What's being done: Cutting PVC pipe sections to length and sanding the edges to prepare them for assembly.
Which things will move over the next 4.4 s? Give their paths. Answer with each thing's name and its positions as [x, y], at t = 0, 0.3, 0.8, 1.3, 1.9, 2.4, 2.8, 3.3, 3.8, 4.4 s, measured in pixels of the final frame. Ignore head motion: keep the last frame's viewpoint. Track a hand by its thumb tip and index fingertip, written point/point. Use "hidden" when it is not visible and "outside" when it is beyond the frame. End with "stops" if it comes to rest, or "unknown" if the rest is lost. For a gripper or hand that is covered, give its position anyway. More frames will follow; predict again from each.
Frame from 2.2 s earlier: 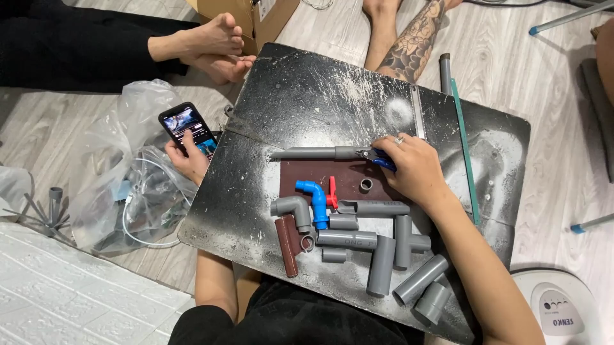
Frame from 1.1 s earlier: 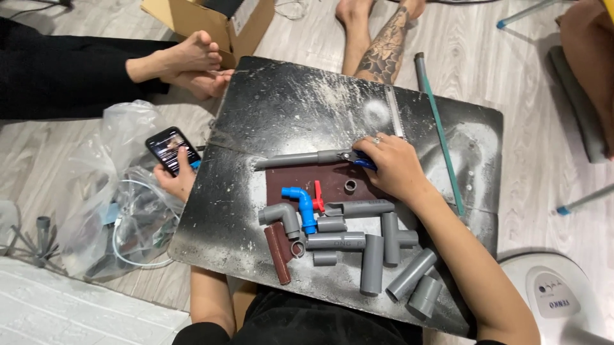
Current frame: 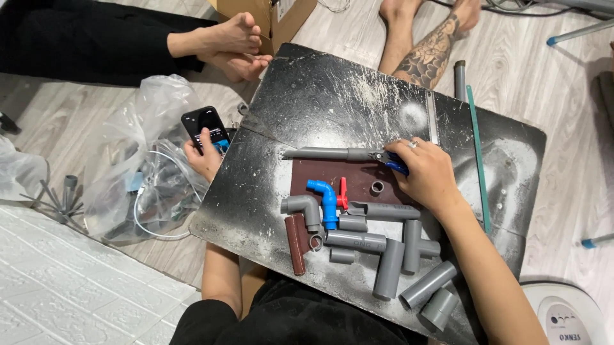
long gray PVC pipe with angled tip: [326, 153] [326, 153] [326, 153] [338, 157] [340, 127] [339, 133] [340, 137] [340, 141] [341, 142] [342, 145]
blue-handled cutting pliers: [391, 161] [386, 160] [408, 167] [409, 182] [467, 170] [460, 169] [456, 171] [446, 181] [451, 180] [458, 172]
left hand: [207, 127]/[202, 139] [222, 147]/[234, 157] [185, 126]/[189, 124] [365, 170]/[389, 133] [364, 135]/[367, 116] [361, 141]/[365, 121] [361, 138]/[365, 126] [361, 134]/[368, 129] [365, 143]/[370, 130] [368, 152]/[371, 134]
right hand: [391, 162]/[388, 152] [389, 159]/[387, 149] [411, 163]/[413, 155] [423, 170]/[413, 164] [456, 166]/[462, 144] [446, 161]/[449, 150] [443, 164]/[441, 153] [432, 177]/[434, 159] [437, 174]/[445, 155] [448, 160]/[462, 147]

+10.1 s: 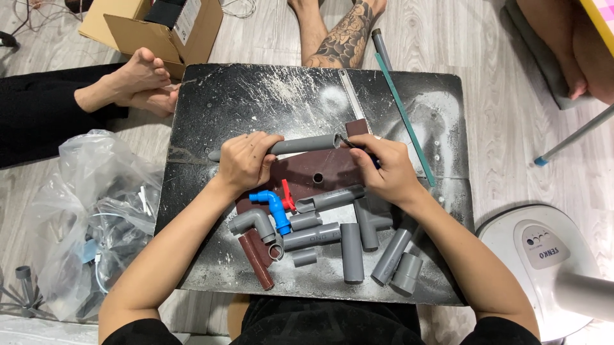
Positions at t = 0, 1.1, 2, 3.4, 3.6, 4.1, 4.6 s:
long gray PVC pipe with angled tip: [275, 148] [274, 140] [271, 131] stops
blue-handled cutting pliers: [366, 153] [364, 158] [346, 174] [341, 180] [341, 180] [337, 187] [339, 176]
left hand: [272, 157]/[283, 135] [280, 150]/[283, 125] [270, 129]/[284, 124] [268, 132]/[293, 128] [267, 133]/[293, 128] [265, 126]/[282, 120] [268, 127]/[286, 122]
right hand: [350, 148]/[344, 144] [349, 157]/[346, 147] [334, 171]/[334, 151] [330, 180]/[332, 165] [330, 181]/[331, 168] [327, 187]/[327, 169] [323, 174]/[323, 153]

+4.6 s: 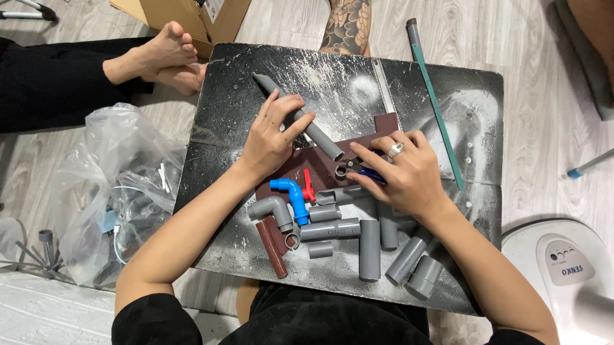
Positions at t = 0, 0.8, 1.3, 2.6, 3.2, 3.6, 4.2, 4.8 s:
long gray PVC pipe with angled tip: [297, 116] [300, 118] [299, 116] [299, 117] [298, 118] [300, 119] [295, 122] [305, 128]
left hand: [296, 115]/[316, 111] [295, 117]/[321, 117] [296, 116]/[321, 117] [292, 117]/[320, 114] [300, 118]/[321, 117] [302, 120]/[323, 118] [299, 115]/[306, 115] [303, 122]/[317, 125]
right hand: [352, 168]/[353, 146] [351, 175]/[354, 158] [353, 170]/[357, 152] [353, 170]/[355, 152] [351, 172]/[355, 153] [353, 176]/[352, 159] [356, 172]/[356, 153] [357, 176]/[355, 160]

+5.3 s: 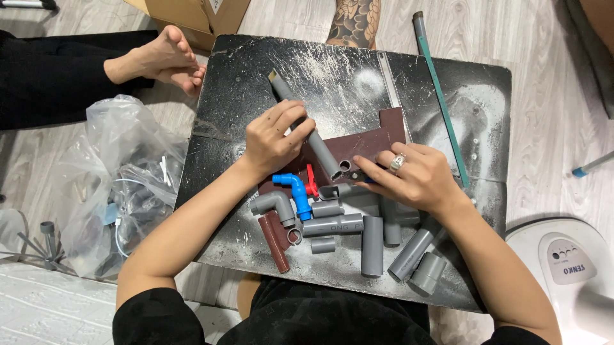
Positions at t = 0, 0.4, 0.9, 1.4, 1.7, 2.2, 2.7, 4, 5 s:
long gray PVC pipe with angled tip: [305, 125] [301, 120] [300, 119] [287, 123] stops
blue-handled cutting pliers: [369, 179] [376, 171] [376, 171] [373, 168] [377, 156] [375, 156] [372, 159] [374, 158] [377, 155]
left hand: [305, 120]/[314, 119] [298, 115]/[305, 114] [300, 110]/[303, 116] [305, 115]/[306, 99] [303, 118]/[309, 106] stops
right hand: [361, 177]/[358, 158] [364, 167]/[363, 149] [357, 170]/[360, 153] [366, 171]/[359, 139] [372, 158]/[371, 122] [370, 158]/[370, 127] [373, 154]/[356, 148] [363, 156]/[364, 133] [370, 154]/[360, 143]

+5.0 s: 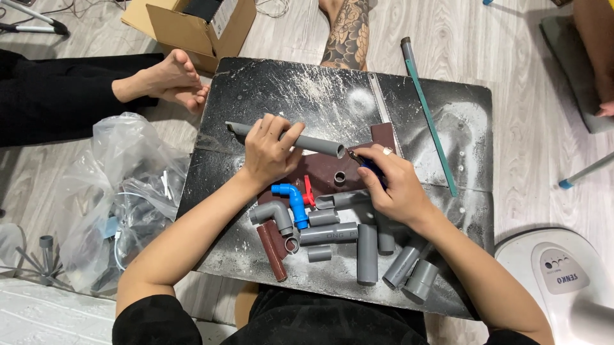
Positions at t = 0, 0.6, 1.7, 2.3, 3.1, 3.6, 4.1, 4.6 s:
long gray PVC pipe with angled tip: [285, 139] [286, 139] [291, 142] [295, 146] stops
blue-handled cutting pliers: [368, 165] [370, 168] [377, 155] [378, 149] stops
left hand: [301, 133]/[303, 124] [303, 143]/[307, 121] [303, 138]/[316, 127] [307, 141]/[322, 135] [310, 143]/[323, 135] stops
right hand: [361, 165]/[352, 155] [360, 163]/[361, 140] [364, 154]/[373, 132] [366, 148]/[375, 129] [369, 147]/[373, 137] [369, 149]/[371, 137] [368, 147]/[374, 133] [371, 147]/[367, 141]

